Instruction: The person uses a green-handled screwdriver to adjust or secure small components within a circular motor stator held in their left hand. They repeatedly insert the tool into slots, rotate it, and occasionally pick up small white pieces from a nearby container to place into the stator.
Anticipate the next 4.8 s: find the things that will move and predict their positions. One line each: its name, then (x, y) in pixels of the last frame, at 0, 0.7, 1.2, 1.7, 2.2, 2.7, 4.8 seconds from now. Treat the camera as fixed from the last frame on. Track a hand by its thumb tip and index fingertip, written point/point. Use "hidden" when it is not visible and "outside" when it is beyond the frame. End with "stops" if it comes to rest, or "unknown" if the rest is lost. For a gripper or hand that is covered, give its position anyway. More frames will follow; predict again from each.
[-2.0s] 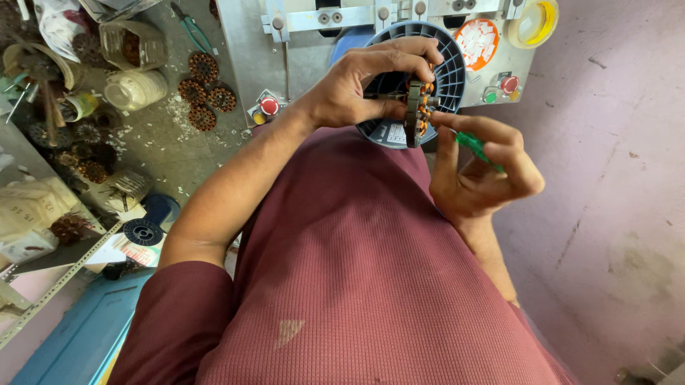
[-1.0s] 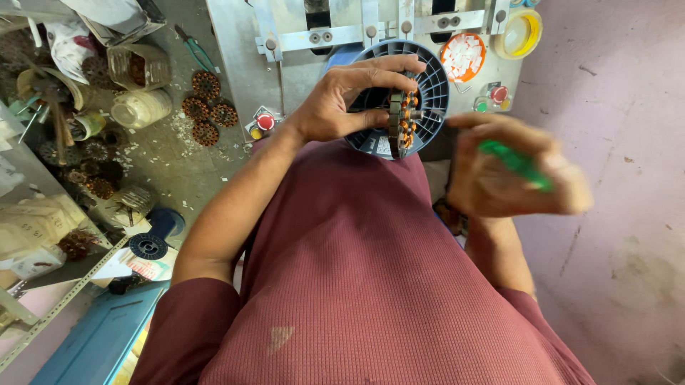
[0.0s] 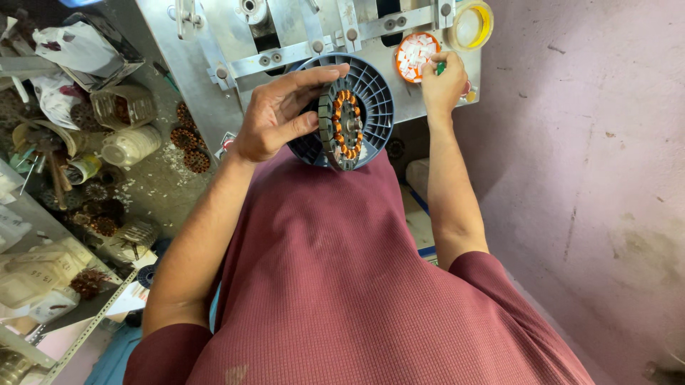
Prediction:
dark stator with one ring of copper coils: (342, 124) (343, 122) (342, 125) (348, 100) stops
green-handled screwdriver: (439, 67) (436, 69) (443, 67) (426, 142) (450, 128) (426, 121) hidden
small white insulation piece: hidden hidden hidden (381, 115) (400, 110) hidden (378, 103)
left hand: (321, 119)/(334, 76) (322, 118)/(336, 73) (316, 113)/(332, 74) (374, 116)/(371, 104) (393, 112)/(393, 109) (395, 118)/(396, 118) (370, 110)/(367, 102)
right hand: (427, 63)/(433, 60) (428, 65)/(433, 64) (432, 64)/(439, 57) (388, 114)/(407, 113) (406, 107)/(414, 101) (403, 117)/(414, 111) unknown

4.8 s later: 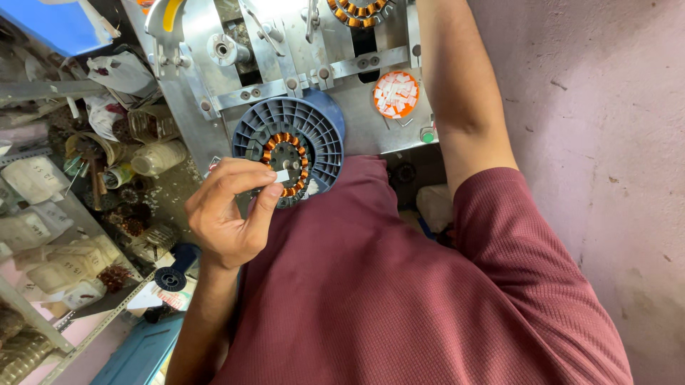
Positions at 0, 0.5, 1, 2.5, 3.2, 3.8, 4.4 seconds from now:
dark stator with one ring of copper coils: (278, 165) (278, 165) (278, 165) (278, 165) (278, 165) (278, 165) (264, 181)
green-handled screwdriver: hidden hidden hidden hidden (355, 214) (305, 223) (286, 222)
small white insulation piece: (281, 175) (292, 179) (260, 193) (301, 186) (304, 199) (257, 200) (253, 188)
left hand: (276, 180)/(267, 176) (285, 181)/(276, 177) (255, 196)/(243, 193) (295, 190)/(285, 186) (301, 201)/(292, 197) (253, 199)/(242, 197) (214, 201)/(216, 157)

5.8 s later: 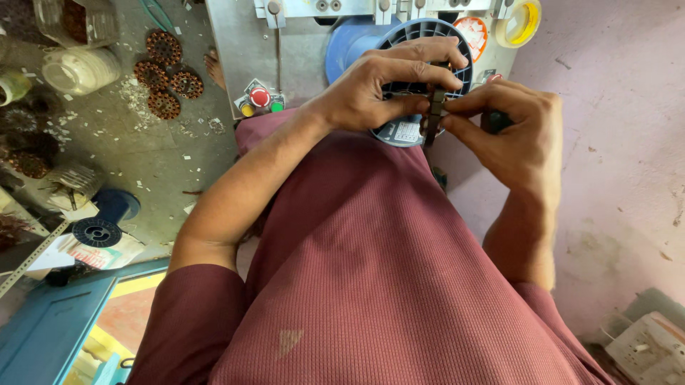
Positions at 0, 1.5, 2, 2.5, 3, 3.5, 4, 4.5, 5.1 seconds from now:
dark stator with one ring of copper coils: (435, 107) (425, 103) (430, 107) (429, 106) (430, 106) (428, 102) (428, 96) (441, 95) (443, 115)
green-handled screwdriver: (493, 121) (520, 137) (496, 168) (519, 132) (526, 86) (596, 81) (479, 51) (527, 49) (525, 134)
left hand: (431, 113)/(458, 85) (439, 146)/(459, 58) (430, 115)/(452, 88) (428, 111)/(454, 85) (435, 112)/(459, 83) (429, 106)/(456, 78) (433, 87)/(463, 48) (465, 77)/(483, 52) (482, 111)/(488, 102)
right hand: (449, 116)/(456, 105) (486, 124)/(579, 134) (467, 141)/(534, 177) (480, 116)/(576, 120) (481, 96)/(584, 50) (549, 74)/(637, 67) (468, 50)/(476, 43) (510, 38)/(516, 34) (491, 109)/(507, 103)

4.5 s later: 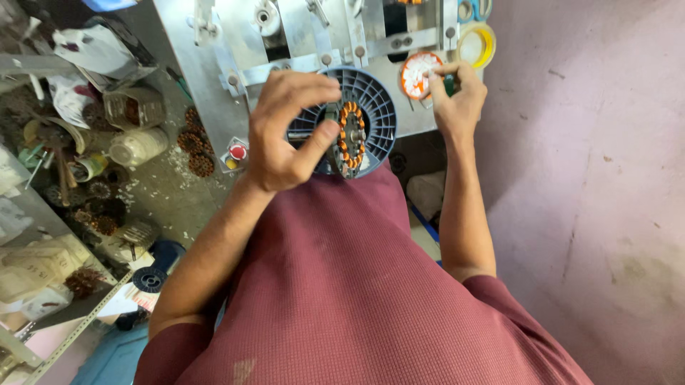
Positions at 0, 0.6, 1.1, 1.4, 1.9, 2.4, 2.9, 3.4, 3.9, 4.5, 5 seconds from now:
dark stator with one ring of copper coils: (347, 136) (352, 153) (352, 153) (339, 143) (343, 142) (342, 145) (338, 143) stops
green-handled screwdriver: (451, 83) (395, 163) (381, 158) (380, 167) (363, 177) (344, 172) (358, 144) (365, 124) (366, 121) (385, 169) (353, 181)
small white insulation piece: hidden (352, 141) (347, 146) (342, 145) (331, 149) (321, 145) (321, 145) hidden hidden hidden hidden
left hand: (331, 120)/(335, 98) (344, 147)/(341, 139) (336, 154)/(332, 143) (307, 153)/(322, 115) (319, 155)/(325, 130) (317, 153)/(319, 130) (311, 151)/(315, 120) (307, 153)/(310, 118) (313, 157)/(314, 105) (313, 155)/(321, 110) (322, 151)/(328, 126)
right hand: (433, 77)/(436, 72) (360, 144)/(364, 137) (358, 147)/(359, 136) (350, 153)/(353, 143) (336, 151)/(338, 149) (330, 147)/(324, 146) (326, 149)/(325, 136) (332, 144)/(337, 131) (348, 132)/(363, 92) (365, 159)/(416, 168) (343, 157)/(366, 187)

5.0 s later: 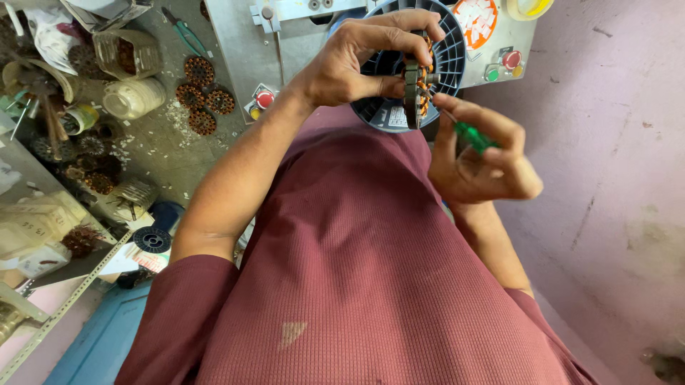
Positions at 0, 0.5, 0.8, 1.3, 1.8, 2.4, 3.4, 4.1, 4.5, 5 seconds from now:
dark stator with one ring of copper coils: (417, 86) (418, 82) (420, 80) (428, 73) (438, 66) (462, 60) (425, 75) (413, 84) (410, 84) (401, 81)
green-handled screwdriver: (468, 134) (512, 67) (510, 34) (571, 40) (497, 25) (582, 36) (489, 120) (455, 132) (450, 123) (481, 83)
small white insulation piece: hidden hidden hidden hidden hidden (530, 17) (444, 82) (423, 85) (419, 80) (416, 82)
left hand: (410, 98)/(425, 66) (407, 86)/(431, 55) (411, 87)/(431, 59) (410, 80)/(442, 43) (403, 72)/(441, 37) (474, 48)/(484, 10) (398, 83)/(424, 25) (407, 96)/(423, 63) (408, 87)/(422, 59) (398, 89)/(418, 49)
right hand: (449, 105)/(495, 141) (475, 67)/(549, 59) (473, 51)/(541, 11) outside (487, 24)/(494, 18) (535, 16)/(561, 10) (451, 86)/(460, 78) (428, 90)/(436, 85) (427, 86)/(424, 80) (423, 89)/(427, 71)

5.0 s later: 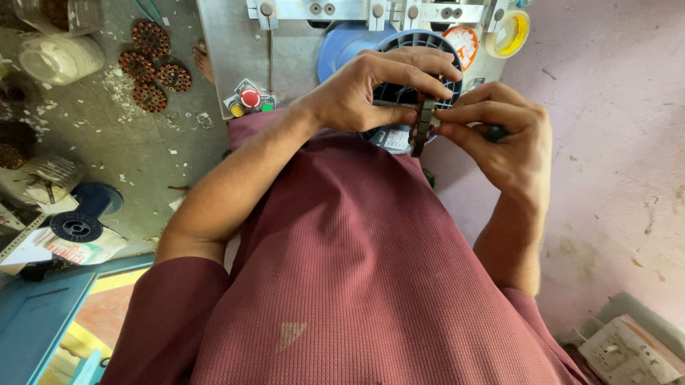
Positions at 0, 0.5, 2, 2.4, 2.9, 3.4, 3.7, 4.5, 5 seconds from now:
dark stator with one ring of copper coils: (424, 119) (424, 121) (487, 105) (488, 106) (485, 106) (485, 114) (442, 122) (438, 135) (434, 133)
green-handled screwdriver: (493, 133) (490, 106) hidden hidden hidden (535, 48) (553, 71) (498, 189) (495, 158)
left hand: (419, 125)/(447, 96) (417, 130)/(446, 95) (480, 72)/(497, 30) (481, 75)/(495, 34) (475, 79)/(490, 42) (479, 139)/(491, 52) (436, 175)/(476, 74) (425, 140)/(450, 116) (417, 137)/(448, 115)
right hand: (440, 128)/(447, 114) (436, 121)/(451, 104) outside outside outside (526, 42)/(566, 7) (582, 70)/(577, 63) (470, 167)/(550, 198) (465, 148)/(546, 155)

